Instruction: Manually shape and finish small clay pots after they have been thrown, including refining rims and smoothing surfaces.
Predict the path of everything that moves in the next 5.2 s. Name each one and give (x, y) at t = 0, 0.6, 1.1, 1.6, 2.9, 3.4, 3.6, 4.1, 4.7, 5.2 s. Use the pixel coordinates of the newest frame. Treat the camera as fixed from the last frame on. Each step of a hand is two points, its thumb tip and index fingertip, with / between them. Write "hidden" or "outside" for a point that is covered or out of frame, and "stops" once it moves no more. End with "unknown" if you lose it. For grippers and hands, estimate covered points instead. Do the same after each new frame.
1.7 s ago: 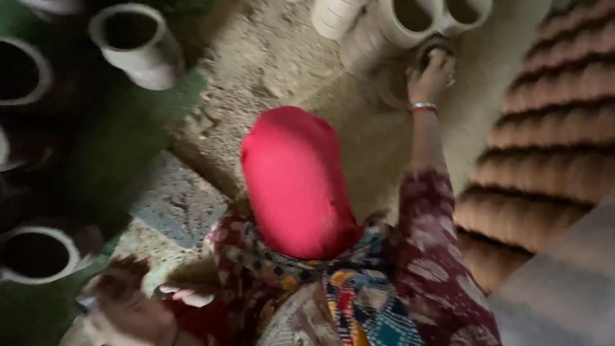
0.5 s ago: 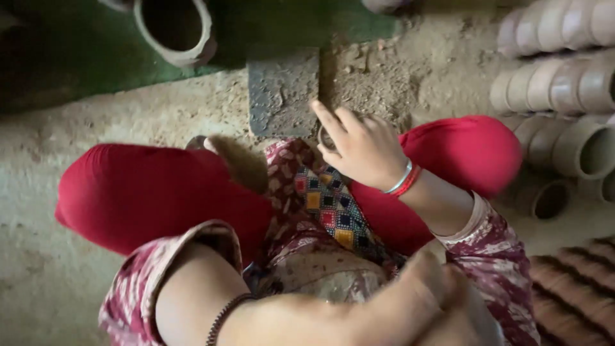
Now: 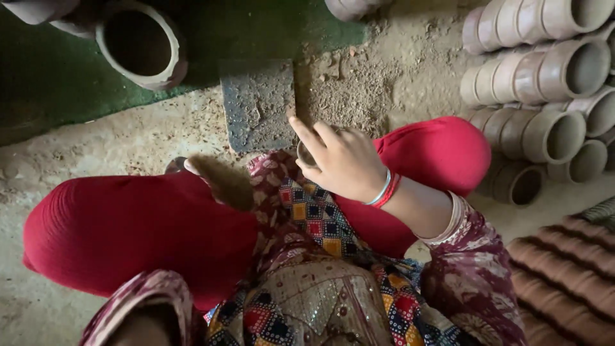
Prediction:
wide angular clay pot: (141, 45) (133, 52) (171, 93) (280, 186) (302, 243) (270, 254) (262, 265) (298, 237) (277, 278) (274, 256)
metal ring scraper: (307, 154) (322, 153) (335, 124) hidden (375, 117) (363, 142) (348, 146) (353, 133) (357, 119) (380, 122)
right hand: (300, 162)/(292, 117) (313, 156)/(302, 116) (321, 124)/(325, 86) (308, 104)/(324, 68) (379, 129)/(363, 101) (344, 146)/(334, 125) (325, 149)/(318, 124) (361, 123)/(340, 84) (355, 118)/(333, 101) (361, 118)/(374, 78)

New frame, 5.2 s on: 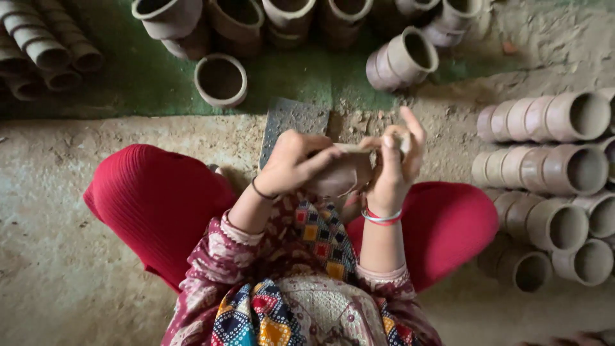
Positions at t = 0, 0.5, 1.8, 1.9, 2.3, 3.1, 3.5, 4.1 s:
wide angular clay pot: (340, 172) (361, 164) (343, 187) (343, 189) (343, 188) (333, 183) (342, 179) (341, 170)
metal ring scraper: (402, 143) hidden (387, 139) (386, 141) (387, 140) (374, 146) (376, 154) hidden
left hand: (337, 156)/(337, 152) (321, 132)/(329, 149) (327, 162)/(318, 184) (325, 162)/(318, 185) (327, 178)/(336, 184) (336, 167)/(332, 171) (335, 171)/(339, 164) (331, 169)/(325, 167)
right hand: (388, 136)/(402, 111) (403, 152)/(371, 123) (384, 141)/(370, 117) (383, 142)/(368, 120) (382, 142)/(370, 119) (365, 148)/(365, 123) (362, 155)/(370, 123) (374, 139)/(375, 119)

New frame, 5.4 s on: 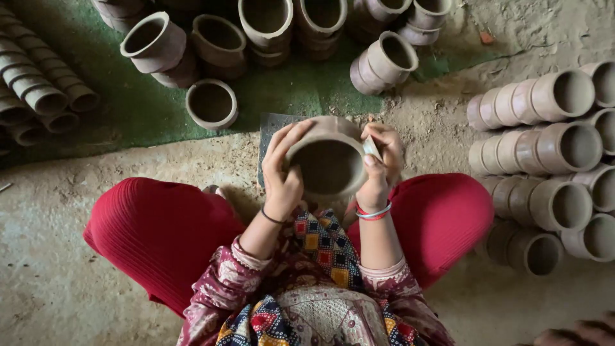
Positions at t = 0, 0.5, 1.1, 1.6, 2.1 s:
wide angular clay pot: (327, 160) (320, 177) (326, 171) (323, 168) (322, 169)
metal ring scraper: (372, 149) (361, 162) (366, 154) (379, 133) (358, 156)
left hand: (290, 166)/(304, 124) (287, 166)/(318, 133) (291, 163)/(321, 131) (287, 163)/(316, 128) (287, 161)/(307, 125)
right hand: (367, 159)/(369, 132) (358, 170)/(359, 144) (353, 153)/(351, 147) (371, 137)/(373, 124) (350, 162)/(348, 136)

